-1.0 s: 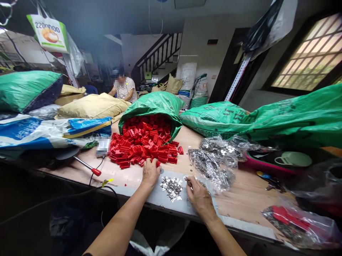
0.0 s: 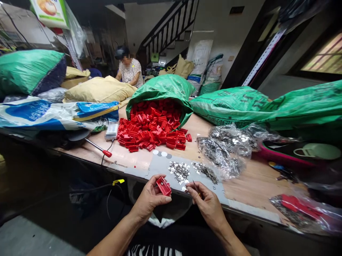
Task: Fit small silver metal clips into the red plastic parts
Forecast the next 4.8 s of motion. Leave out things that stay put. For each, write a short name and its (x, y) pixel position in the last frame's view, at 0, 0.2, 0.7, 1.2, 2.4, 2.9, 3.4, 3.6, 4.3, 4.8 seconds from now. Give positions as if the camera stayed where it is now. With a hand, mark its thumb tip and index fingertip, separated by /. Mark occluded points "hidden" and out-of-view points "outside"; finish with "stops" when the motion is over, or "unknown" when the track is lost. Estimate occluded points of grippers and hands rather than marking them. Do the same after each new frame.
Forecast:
red plastic housing: (164, 186) (164, 190) (167, 194) (167, 197) (172, 210) (167, 199) (164, 192) (163, 189) (165, 185) (170, 190)
small screwdriver: (197, 189) (194, 191) (186, 198) (184, 200) (184, 201) (195, 173) (194, 167) (193, 165) (182, 193) (185, 192)
left hand: (171, 200)/(164, 177) (174, 207)/(164, 183) (171, 200)/(170, 191) (171, 200)/(171, 189) (179, 217)/(177, 203) (173, 205)/(169, 193) (167, 198)/(162, 178) (165, 191)/(160, 173) (167, 188)/(165, 171) (171, 194)/(171, 177)
right hand: (187, 187)/(185, 186) (184, 190)/(182, 189) (178, 196)/(176, 198) (177, 196)/(171, 197) (180, 206)/(180, 200) (191, 175)/(190, 177) (191, 166)/(189, 166) (192, 166)/(190, 166) (173, 193)/(172, 196) (175, 198)/(179, 195)

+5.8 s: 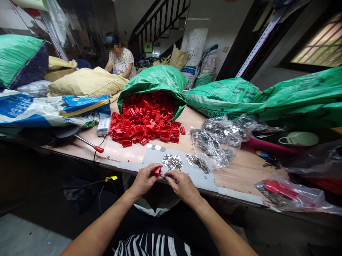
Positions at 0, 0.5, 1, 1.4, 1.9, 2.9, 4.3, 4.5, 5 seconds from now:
red plastic housing: (157, 171) (157, 172) (157, 172) (153, 172) (156, 176) (158, 183) hidden hidden hidden
small screwdriver: (167, 177) (166, 177) (164, 177) (170, 174) (169, 179) hidden (171, 191) (182, 184) (194, 162)
left hand: (161, 177)/(164, 166) (161, 177)/(164, 167) (160, 177)/(164, 169) (160, 175)/(158, 168) (152, 170)/(155, 171) (154, 176)/(157, 176) (160, 186)/(159, 177) (161, 191)/(159, 183) (163, 193)/(159, 184)
right hand: (168, 177)/(164, 176) (168, 177)/(164, 177) (167, 177)/(163, 177) (172, 175)/(167, 176) (164, 180)/(159, 169) (164, 178)/(157, 179) (166, 196)/(161, 193) (176, 187)/(172, 182) (194, 164)/(192, 161)

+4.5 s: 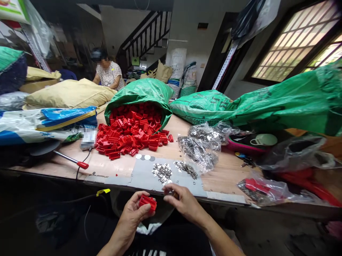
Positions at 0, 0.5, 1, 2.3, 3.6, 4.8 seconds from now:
red plastic housing: (148, 203) (149, 204) (150, 202) (156, 198) (154, 203) (147, 193)
small screwdriver: (172, 193) (182, 169) (190, 179) (172, 193) (169, 198) (168, 169)
left hand: (151, 203)/(149, 195) (152, 205)/(149, 196) (153, 204)/(150, 194) (158, 204)/(157, 190) (156, 209)/(155, 197) (147, 192)/(146, 182)
right hand: (166, 197)/(162, 191) (182, 170)/(180, 168) (190, 181)/(187, 180) (166, 193)/(161, 194) (163, 201)/(162, 196) (168, 171)/(164, 170)

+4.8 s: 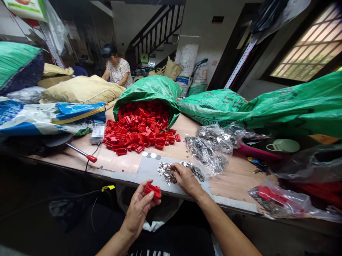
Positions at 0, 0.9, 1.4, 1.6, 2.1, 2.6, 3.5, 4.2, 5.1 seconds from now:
red plastic housing: (153, 191) (154, 186) (153, 184) (152, 181) (154, 181) (154, 181) (154, 182) (156, 189) (155, 192)
small screwdriver: (175, 169) (170, 190) (171, 185) (167, 184) (165, 186) (162, 187) (161, 187) (167, 192) hidden
left hand: (153, 190)/(152, 180) (153, 183)/(154, 173) (158, 187)/(155, 175) (158, 186)/(157, 176) (158, 187)/(161, 174) (158, 187)/(161, 175) (158, 187)/(160, 178) (154, 182)/(153, 187) (152, 184)/(157, 185)
right hand: (174, 171)/(170, 170) (161, 191)/(162, 195) (167, 187)/(163, 182) (167, 187)/(162, 180) (166, 188)/(162, 186) (166, 188)/(161, 187) (164, 188)/(160, 189) (166, 194)/(161, 183) (162, 194)/(157, 189)

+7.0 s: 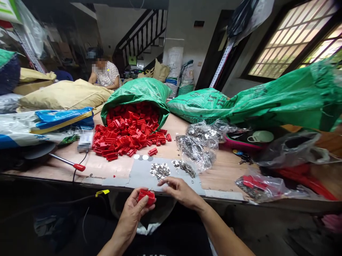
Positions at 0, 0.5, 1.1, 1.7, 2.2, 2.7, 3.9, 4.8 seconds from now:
red plastic housing: (147, 197) (149, 195) (150, 192) (151, 197) (151, 195) (150, 196) (150, 200) (144, 190)
small screwdriver: (167, 183) (179, 168) (172, 186) (165, 191) (165, 192) (167, 192) (164, 192) (164, 172)
left hand: (148, 194)/(147, 189) (150, 198)/(149, 188) (151, 197)/(151, 186) (153, 200)/(155, 188) (154, 199)/(154, 188) (153, 199)/(154, 188) (152, 205)/(151, 194) (143, 191)/(141, 178)
right hand: (164, 187)/(160, 187) (179, 169)/(176, 168) (164, 185)/(164, 187) (159, 192)/(156, 194) (160, 192)/(157, 193) (160, 190)/(157, 192) (159, 196)/(159, 193) (161, 174)/(160, 174)

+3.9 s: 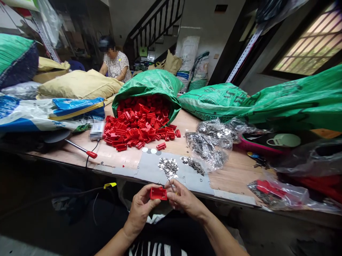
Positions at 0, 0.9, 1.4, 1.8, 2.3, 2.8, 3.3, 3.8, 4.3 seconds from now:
red plastic housing: (158, 193) (152, 183) (154, 182) (156, 183) (153, 178) (153, 177) (154, 178) (153, 178) (155, 184)
small screwdriver: (172, 188) (172, 168) (170, 184) (172, 188) (171, 181) (165, 182) (161, 183) (162, 182) (167, 187)
left hand: (159, 198)/(159, 188) (152, 184)/(150, 171) (154, 181)/(153, 168) (156, 183)/(156, 170) (157, 184)/(155, 169) (157, 183)/(160, 173) (157, 184)/(160, 174) (158, 184)/(159, 175) (152, 178)/(152, 181)
right hand: (167, 191)/(167, 187) (169, 169)/(168, 169) (164, 184)/(162, 187) (163, 191)/(162, 191) (169, 182)/(163, 178) (165, 183)/(161, 182) (164, 183)/(160, 184) (164, 183)/(161, 182) (164, 191)/(158, 179)

